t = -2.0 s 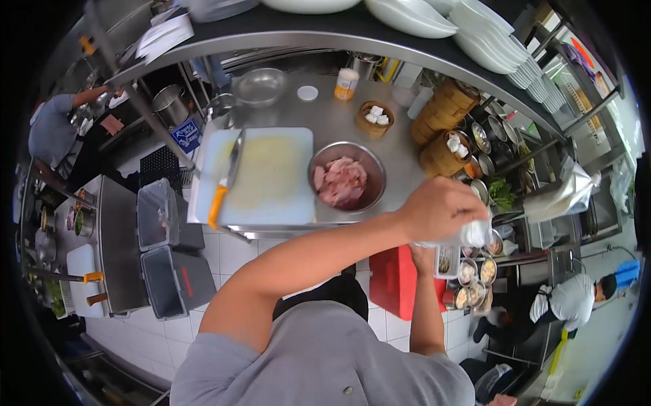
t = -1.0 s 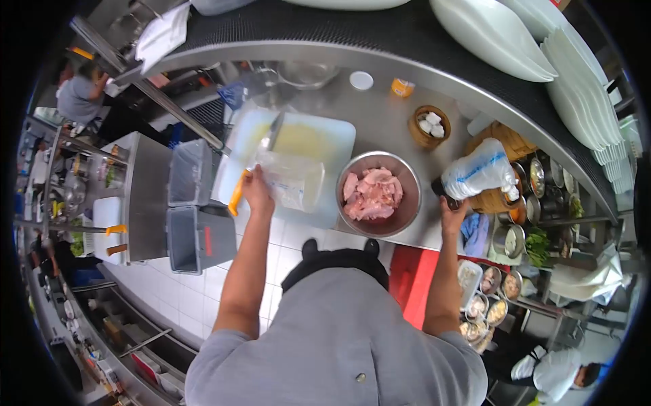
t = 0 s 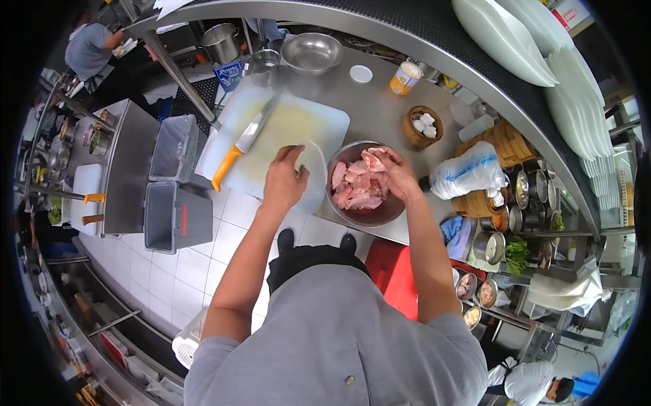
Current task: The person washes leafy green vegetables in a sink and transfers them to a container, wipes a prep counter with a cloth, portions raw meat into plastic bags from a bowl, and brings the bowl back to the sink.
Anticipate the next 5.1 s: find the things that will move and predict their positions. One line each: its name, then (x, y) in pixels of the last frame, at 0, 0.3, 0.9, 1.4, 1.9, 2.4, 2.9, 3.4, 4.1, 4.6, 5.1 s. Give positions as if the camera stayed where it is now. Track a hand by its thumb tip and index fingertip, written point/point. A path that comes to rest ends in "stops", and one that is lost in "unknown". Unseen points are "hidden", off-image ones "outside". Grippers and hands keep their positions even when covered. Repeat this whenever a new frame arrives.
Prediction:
clear plastic bag: (308, 173) (331, 169) (313, 162) (315, 167) (322, 169) (323, 163) (313, 163) (313, 168) (309, 166) stops
raw meat pieces: (362, 182) (355, 173) (344, 193) (359, 188) (360, 187) (352, 195) (359, 182) (359, 185) (362, 189) (365, 180) (360, 181)
left hand: (299, 169)/(304, 149) (326, 175)/(322, 142) (317, 176)/(305, 137) (317, 188)/(304, 145) (321, 184)/(310, 143) (322, 179)/(318, 139) (310, 180)/(303, 142) (310, 186)/(303, 147) (304, 183)/(299, 142) (306, 184)/(298, 143) (302, 187)/(294, 146)
right hand: (378, 152)/(372, 150) (375, 148)/(358, 140) (324, 157)/(319, 147) (356, 175)/(354, 161) (341, 175)/(345, 167) (333, 159)/(331, 145) (366, 201)/(358, 193) (371, 180)/(382, 164) (343, 172)/(346, 167) (384, 161)/(380, 156) (361, 205)/(364, 190)

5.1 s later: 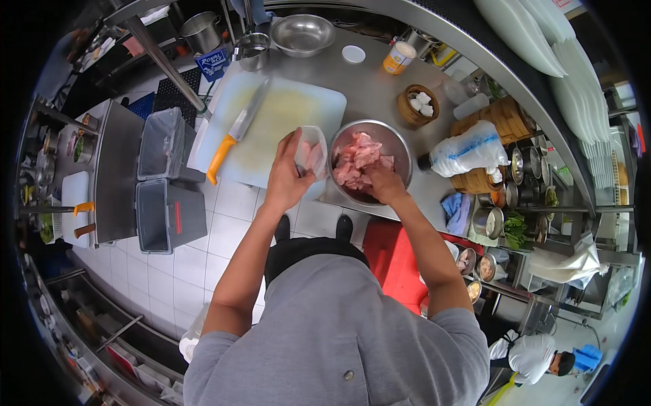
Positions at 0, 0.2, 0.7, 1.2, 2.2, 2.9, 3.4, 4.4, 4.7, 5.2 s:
clear plastic bag: (312, 154) (312, 154) (316, 162) (304, 158) (306, 158) (308, 158) (311, 157) (388, 94) (387, 100) (385, 109)
raw meat pieces: (360, 162) (360, 163) (354, 170) (365, 164) (359, 162) (359, 162) (374, 158) (377, 165) (387, 174) (387, 174)
left hand: (308, 172)/(298, 129) (307, 172)/(298, 129) (314, 180)/(304, 133) (304, 177)/(294, 133) (303, 181)/(297, 136) (304, 182)/(296, 136) (312, 183)/(308, 136) (382, 85)/(383, 78) (503, 161)/(518, 134) (518, 167)/(516, 161)
right hand: (365, 187)/(366, 171) (373, 182)/(372, 168) (318, 150)/(325, 143) (368, 141)/(371, 130) (355, 169)/(348, 153) (366, 156)/(373, 148) (314, 161)/(310, 153) (359, 173)/(364, 149) stops

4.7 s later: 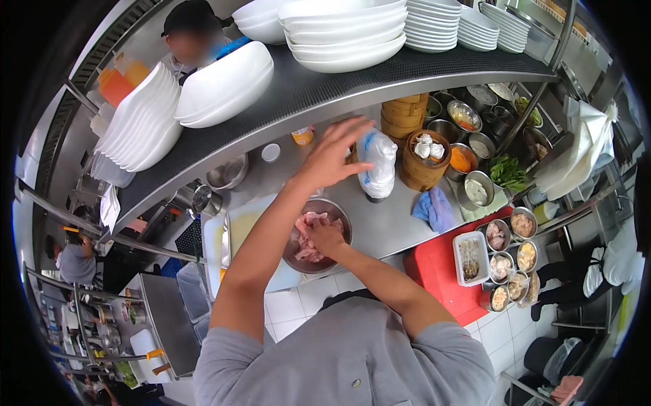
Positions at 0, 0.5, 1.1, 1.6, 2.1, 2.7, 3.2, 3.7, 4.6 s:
clear plastic bag: hidden hidden (381, 132) (241, 219) (256, 254) (253, 241) (239, 240) (232, 262) (252, 259)
raw meat pieces: (313, 235) (313, 235) (313, 235) (311, 234) (302, 239) (307, 239) (270, 242) (289, 243) (289, 243)
left hand: (370, 159)/(364, 121) (397, 144)/(393, 141) (383, 122)/(379, 124) (210, 226)/(210, 231) (262, 268)/(246, 245) (250, 235)/(235, 237) (242, 251)/(232, 239) (238, 264)/(227, 256) (244, 272)/(240, 269)
right hand: (311, 243)/(305, 225) (314, 244)/(308, 226) (313, 247)/(307, 227) (314, 235)/(309, 216) (312, 228)/(305, 220) (308, 231)/(305, 222) (249, 229)/(246, 234) (238, 252)/(234, 249) (263, 249)/(249, 238)

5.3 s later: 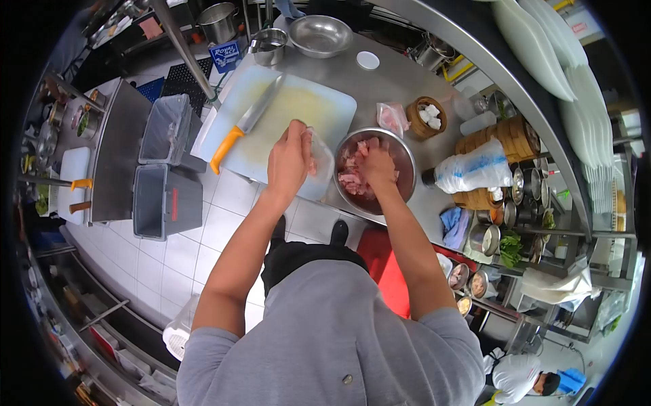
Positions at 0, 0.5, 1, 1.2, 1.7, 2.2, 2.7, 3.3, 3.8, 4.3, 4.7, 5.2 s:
clear plastic bag: (318, 159) (315, 168) (312, 150) (309, 144) (302, 157) (308, 150) (353, 128) (416, 145) stops
clear plastic bag: hidden hidden hidden hidden hidden hidden hidden hidden hidden (559, 197) (329, 154) (318, 154)
raw meat pieces: (361, 170) (365, 171) (374, 176) (359, 178) (362, 174) (370, 173) (383, 177) (381, 178) (381, 178) (381, 178) (371, 179) (366, 174)
left hand: (307, 135)/(303, 135) (304, 148)/(308, 147) (307, 138)/(323, 132) (286, 136)/(302, 127) (290, 157)/(302, 133) (304, 160)/(306, 127) (367, 132)/(377, 101) (426, 139)/(428, 128) (517, 188)/(520, 186) (553, 182)/(565, 187) (286, 154)/(304, 143) (309, 162)/(308, 157)
right hand: (359, 154)/(372, 144) (372, 147)/(380, 138) (317, 153)/(320, 135) (366, 138)/(364, 128) (384, 177)/(381, 158) (389, 162)/(396, 150) (397, 160)/(405, 147) (357, 184)/(374, 161) (352, 183)/(363, 168) (354, 181)/(361, 163) (370, 191)/(370, 179) (353, 191)/(348, 172)

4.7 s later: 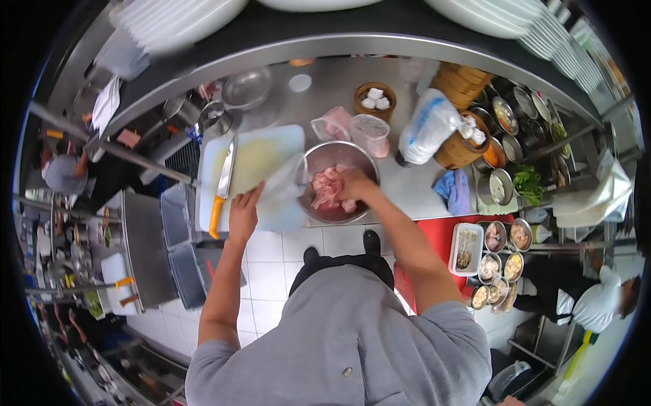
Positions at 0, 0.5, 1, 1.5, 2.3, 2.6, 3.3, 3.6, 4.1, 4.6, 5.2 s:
clear plastic bag: (284, 187) (281, 190) (283, 182) (288, 168) (266, 188) (274, 188) (275, 193) (278, 187) (273, 189) (271, 187) (266, 193)
raw meat pieces: (333, 189) (326, 187) (327, 183) (292, 175) (329, 188) (324, 194) (324, 187) (328, 185) (317, 193) (266, 182) (326, 193)
left hand: (249, 203)/(257, 188) (269, 201)/(270, 196) (265, 155)/(271, 161) (287, 175)/(271, 150) (265, 206)/(244, 180) (274, 208)/(252, 179) (272, 213)/(255, 188) (274, 208)/(258, 181) (267, 210)/(249, 182) (271, 208)/(251, 179) (263, 216)/(241, 187)
right hand: (343, 198)/(340, 188) (328, 206)/(315, 191) (338, 165)/(331, 165) (286, 142)/(280, 146) (340, 181)/(336, 165) (326, 186)/(326, 178) (334, 172)/(333, 164) (339, 171)/(336, 162) (322, 188)/(321, 174) (265, 191)/(262, 174) (341, 189)/(334, 184)

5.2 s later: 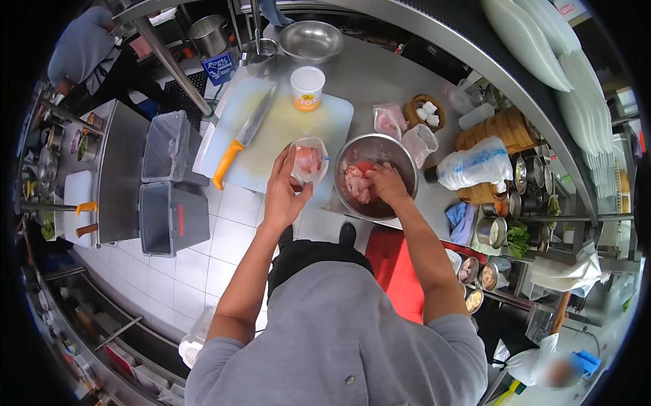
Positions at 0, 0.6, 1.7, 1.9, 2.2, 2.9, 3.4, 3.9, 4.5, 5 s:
clear plastic bag: (309, 161) (307, 159) (372, 135) (379, 137) (370, 141) (370, 143) (361, 148) stops
raw meat pieces: (359, 183) (314, 155) (373, 205) (373, 205) (373, 205) (373, 205) (373, 205) (373, 205) (373, 205) (370, 199)
left hand: (307, 187)/(295, 146) (305, 184)/(295, 143) (378, 116)/(379, 113) (384, 130)/(385, 128) (371, 144)/(372, 139) (386, 127)/(378, 115) (379, 110)/(386, 108) (374, 113)/(385, 108) (390, 117)/(401, 108) (378, 117)/(392, 107)
right hand: (375, 184)/(370, 177) (314, 159)/(313, 144) (377, 208)/(378, 207) (390, 209)/(389, 205) (411, 209)/(410, 203) (401, 199)/(398, 191) (381, 122)/(383, 120) (385, 123)/(383, 119) (402, 199)/(406, 188) (366, 201)/(371, 195)

